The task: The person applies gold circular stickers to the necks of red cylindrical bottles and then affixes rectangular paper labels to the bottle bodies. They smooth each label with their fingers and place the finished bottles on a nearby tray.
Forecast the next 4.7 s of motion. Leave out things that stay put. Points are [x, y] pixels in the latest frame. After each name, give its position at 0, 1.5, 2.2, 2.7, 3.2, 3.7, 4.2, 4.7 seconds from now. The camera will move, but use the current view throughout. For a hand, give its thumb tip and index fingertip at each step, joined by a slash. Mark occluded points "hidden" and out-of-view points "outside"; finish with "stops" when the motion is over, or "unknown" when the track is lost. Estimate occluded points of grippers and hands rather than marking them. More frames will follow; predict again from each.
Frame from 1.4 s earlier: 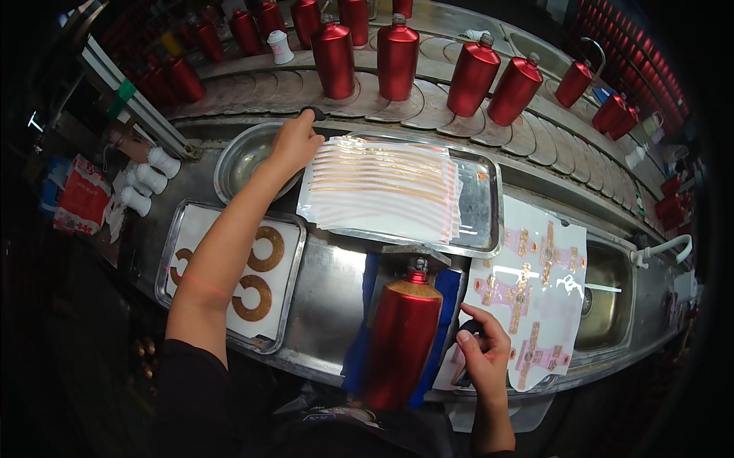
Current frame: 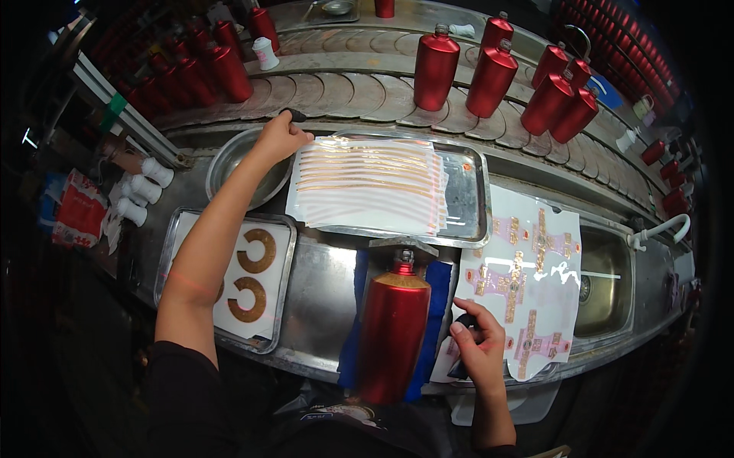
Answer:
red cylindrical bottle: [393, 332] [393, 332] [393, 332] [394, 311] [392, 302] [384, 281] [390, 271] [394, 271]
thin gold sticker strip: [367, 141] [396, 379] [416, 360] [421, 358] [409, 354] [405, 354] [407, 349] [414, 347]
small dark scraper tool: [460, 362] hidden [436, 415] [444, 412] [438, 406] [435, 403] [444, 392] [450, 390]
left hand: [308, 138]/[292, 132] [367, 387]/[364, 366] [386, 373]/[372, 324] [389, 368]/[362, 306] [370, 351]/[354, 296] [370, 351]/[346, 287] [369, 338]/[351, 281] [380, 342]/[357, 280]
right hand: [453, 330]/[455, 304] [415, 396]/[422, 393] [425, 377]/[431, 380] [431, 371]/[436, 375] [425, 367]/[432, 371] [418, 357]/[426, 362] [425, 344]/[432, 351] [431, 346]/[437, 350]

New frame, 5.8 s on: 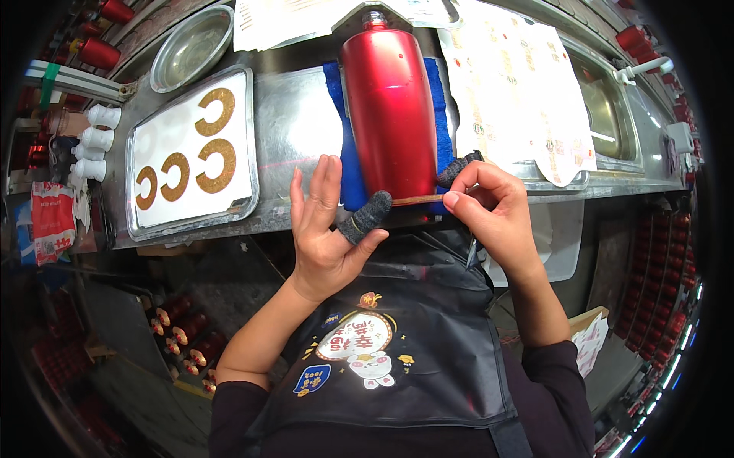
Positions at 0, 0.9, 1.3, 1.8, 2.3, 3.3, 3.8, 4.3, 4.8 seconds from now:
small dark scraper tool: [474, 250] [470, 247] [471, 259] [481, 252] [470, 248] [470, 248] [482, 262] [480, 251] [467, 254]
left hand: [381, 231]/[373, 196] [401, 221]/[406, 208] [381, 218]/[369, 173] [371, 228]/[381, 207] [413, 216]/[422, 200] [411, 218]/[420, 204] [373, 232]/[362, 198] [382, 225]/[398, 209] [397, 214]/[398, 175]
right hand: [446, 196]/[456, 201] [441, 198]/[449, 201] [441, 213]/[448, 214] [455, 204]/[462, 206] [442, 201]/[447, 200] [443, 203]/[449, 202] [453, 217]/[461, 215] [452, 205]/[457, 204] [437, 209]/[443, 206]

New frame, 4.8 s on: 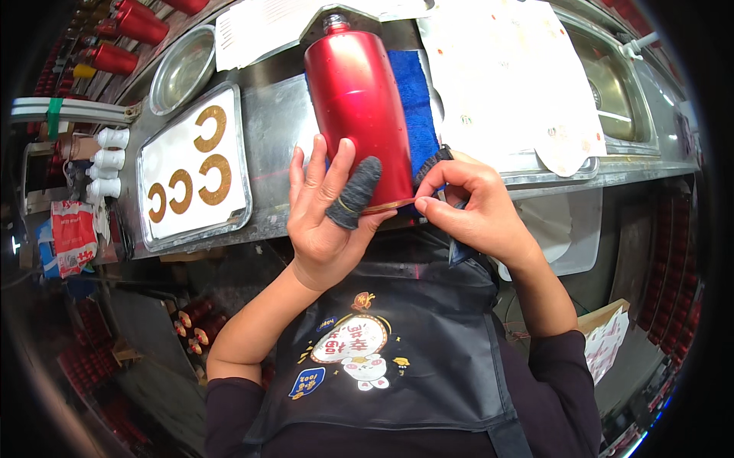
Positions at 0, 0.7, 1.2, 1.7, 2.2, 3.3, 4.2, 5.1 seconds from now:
thin gold sticker strip: [390, 206] [407, 203] [388, 208] [406, 205] [385, 208] [387, 208] [402, 206] [388, 211]
small dark scraper tool: [459, 251] [474, 245] [458, 252] [472, 248] [458, 254] [459, 253] [459, 253] [412, 248]
left hand: [382, 212]/[375, 170] [361, 224]/[372, 203] [366, 203]/[358, 157] [362, 227]/[376, 212] [374, 209]/[361, 165] [379, 209]/[365, 166] [362, 228]/[369, 210] [358, 219]/[319, 149]
right hand: [423, 203]/[430, 201] [439, 200]/[446, 199] [424, 204]/[431, 203] [437, 200]/[445, 201] [421, 205]/[427, 204] [421, 204]/[428, 203] [429, 201]/[434, 206] [381, 216]/[413, 174]

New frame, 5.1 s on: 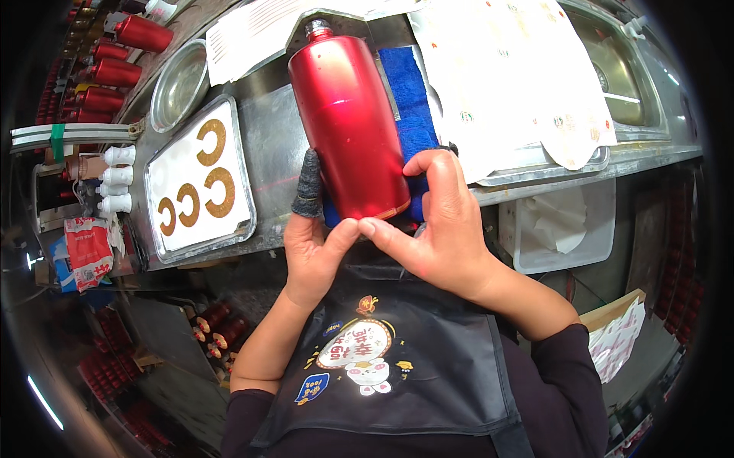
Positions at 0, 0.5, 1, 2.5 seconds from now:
red cylindrical bottle: [349, 124] [346, 126] [339, 129] [322, 124]
thin gold sticker strip: [388, 213] [374, 219] [370, 222] hidden
left hand: [358, 223]/[315, 155] [366, 222]/[324, 156] [357, 226]/[323, 169] [349, 225]/[359, 191]
right hand: [381, 219]/[411, 173] [382, 216]/[408, 171] [392, 214]/[399, 176] [409, 212]/[392, 192]

